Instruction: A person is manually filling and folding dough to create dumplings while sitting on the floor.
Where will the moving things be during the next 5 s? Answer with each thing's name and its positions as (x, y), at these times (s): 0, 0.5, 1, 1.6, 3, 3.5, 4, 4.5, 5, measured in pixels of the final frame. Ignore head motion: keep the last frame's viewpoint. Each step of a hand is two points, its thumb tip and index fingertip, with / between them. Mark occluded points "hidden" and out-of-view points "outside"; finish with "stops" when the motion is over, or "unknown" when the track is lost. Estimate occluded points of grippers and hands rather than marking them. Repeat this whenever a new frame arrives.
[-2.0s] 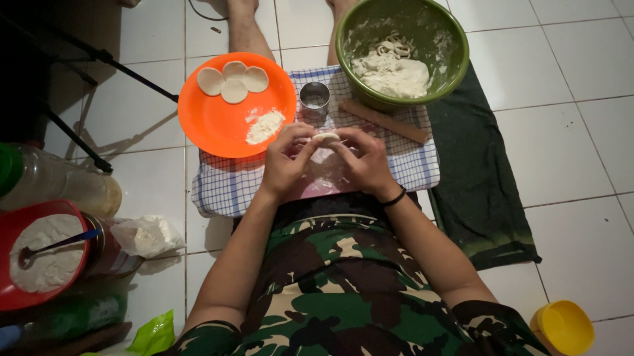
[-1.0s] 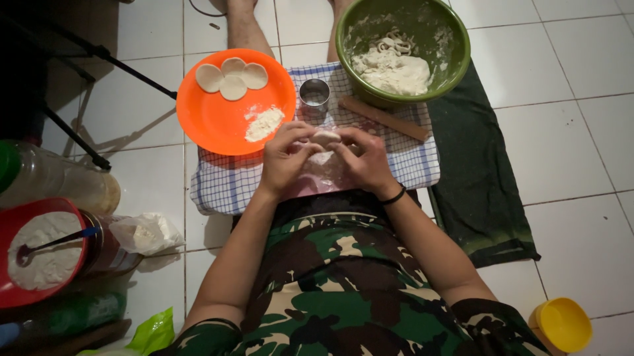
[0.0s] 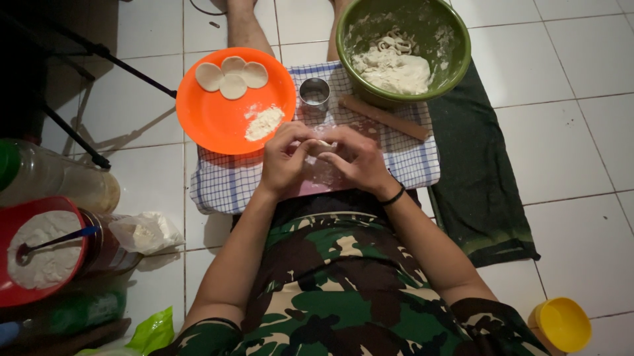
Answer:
small piece of white dough: (320, 147) (327, 141) (321, 138) (320, 142) (316, 138) (325, 137) (322, 136) (322, 135) (320, 140)
left hand: (319, 141)/(319, 140) (328, 145)/(325, 134) (317, 136)/(315, 132) (326, 145)/(316, 127) (316, 135)/(313, 134) (325, 147)/(318, 122) (320, 140)/(312, 122) (318, 138)/(315, 119) (327, 148)/(319, 121)
right hand: (321, 154)/(321, 135) (327, 145)/(327, 137) (323, 150)/(326, 133) (326, 146)/(325, 138) (321, 152)/(327, 118) (328, 147)/(331, 142) (326, 148)/(330, 127) (320, 147)/(329, 112) (324, 149)/(327, 135)

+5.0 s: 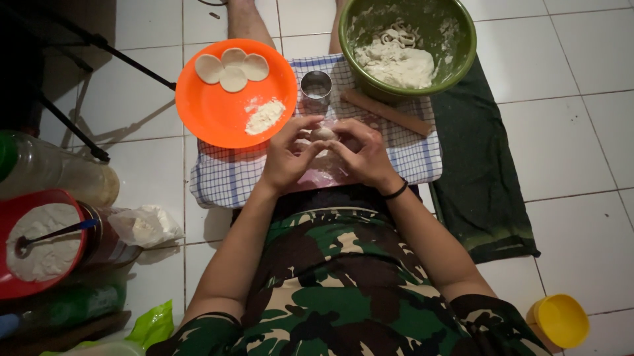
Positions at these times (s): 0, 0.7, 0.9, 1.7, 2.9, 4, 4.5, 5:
small piece of white dough: (322, 134) (328, 130) (327, 130) (316, 123) (331, 129) (272, 98) (331, 132) (316, 129)
left hand: (329, 142)/(320, 114) (327, 140)/(322, 119) (324, 137)/(320, 120) (309, 121)/(309, 107) (328, 138)/(323, 123) (269, 91)/(268, 86) (321, 132)/(319, 117) (314, 128)/(310, 119)
right hand: (326, 144)/(329, 129) (330, 139)/(335, 124) (330, 139)/(330, 123) (392, 102)/(352, 104) (335, 131)/(331, 128) (332, 135)/(330, 111) (334, 133)/(329, 127) (327, 140)/(330, 124)

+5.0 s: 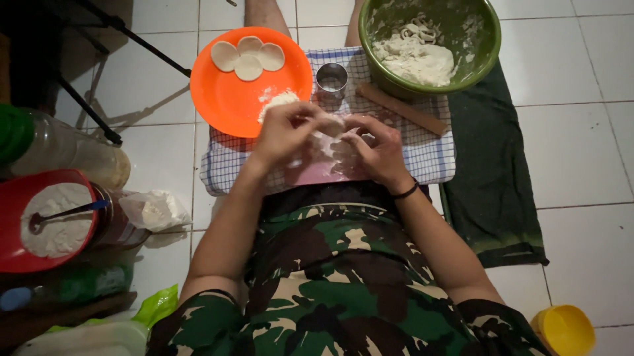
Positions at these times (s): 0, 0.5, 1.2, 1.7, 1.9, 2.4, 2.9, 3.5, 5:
small piece of white dough: (330, 124) (276, 104) (353, 121) (346, 124) (344, 124) (338, 129) (345, 131) (343, 134) (349, 130)
left hand: (327, 123)/(323, 113) (277, 102)/(274, 99) (349, 127)/(346, 114) (341, 130)/(336, 110) (342, 132)/(334, 112) (341, 130)/(333, 118) (353, 147)/(344, 126) (341, 131)/(338, 123) (350, 139)/(340, 120)
right hand: (340, 136)/(344, 119) (339, 134)/(339, 124) (353, 126)/(355, 121) (350, 122)/(354, 109) (346, 126)/(347, 116) (340, 133)/(340, 123) (351, 130)/(344, 118) (334, 143)/(333, 117) (362, 121)/(351, 107)

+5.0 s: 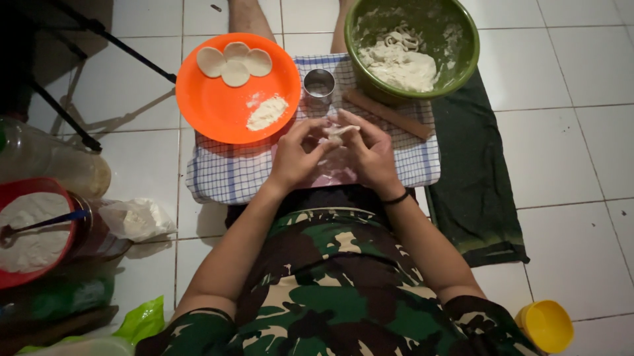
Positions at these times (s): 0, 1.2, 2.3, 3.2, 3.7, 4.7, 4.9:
small piece of white dough: (338, 134) (336, 134) (335, 141) (327, 135) (333, 133) (325, 138) (330, 142)
right hand: (351, 126)/(339, 112) (333, 138)/(335, 126) (334, 140)/(330, 133) (327, 147)/(328, 127) (330, 140)/(332, 121) (327, 154)/(322, 129) (327, 151)/(323, 132)

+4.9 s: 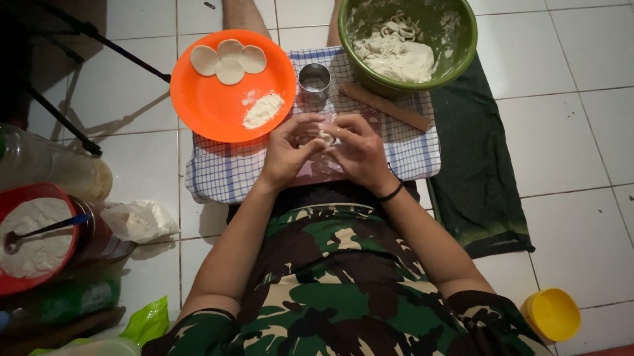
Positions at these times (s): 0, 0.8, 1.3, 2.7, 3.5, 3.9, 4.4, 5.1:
small piece of white dough: (327, 137) (295, 113) (259, 103) (331, 129) (260, 102) (329, 122) (338, 128) (331, 130)
left hand: (331, 143)/(323, 116) (296, 118)/(294, 109) (263, 107)/(259, 99) (335, 135)/(330, 123) (263, 101)/(259, 98) (332, 121)/(328, 105) (344, 139)/(346, 115) (335, 134)/(334, 121)
right hand: (324, 147)/(320, 127) (342, 136)/(341, 96) (343, 135)/(337, 101) (348, 126)/(325, 126) (349, 124)/(330, 108) (330, 135)/(325, 109) (335, 131)/(340, 100) (336, 133)/(327, 103)

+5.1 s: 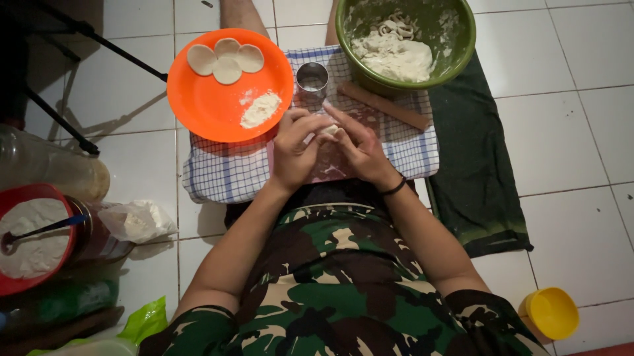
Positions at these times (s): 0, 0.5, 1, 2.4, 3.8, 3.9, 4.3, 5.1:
small piece of white dough: (330, 131) (339, 124) (343, 125) (329, 124) (335, 131) (334, 131) (332, 134) (327, 129)
left hand: (334, 135)/(333, 121) (330, 129)/(323, 106) (343, 138)/(343, 117) (325, 117)/(325, 114) (338, 142)/(337, 121) (337, 144)/(335, 123) (337, 146)/(337, 126) (334, 138)/(329, 119)
right hand: (334, 134)/(325, 104) (338, 127)/(332, 116) (337, 130)/(334, 126) (335, 124)/(337, 123) (342, 121)/(343, 130) (342, 120)/(342, 128) (335, 125)/(341, 126) (338, 123)/(344, 137)

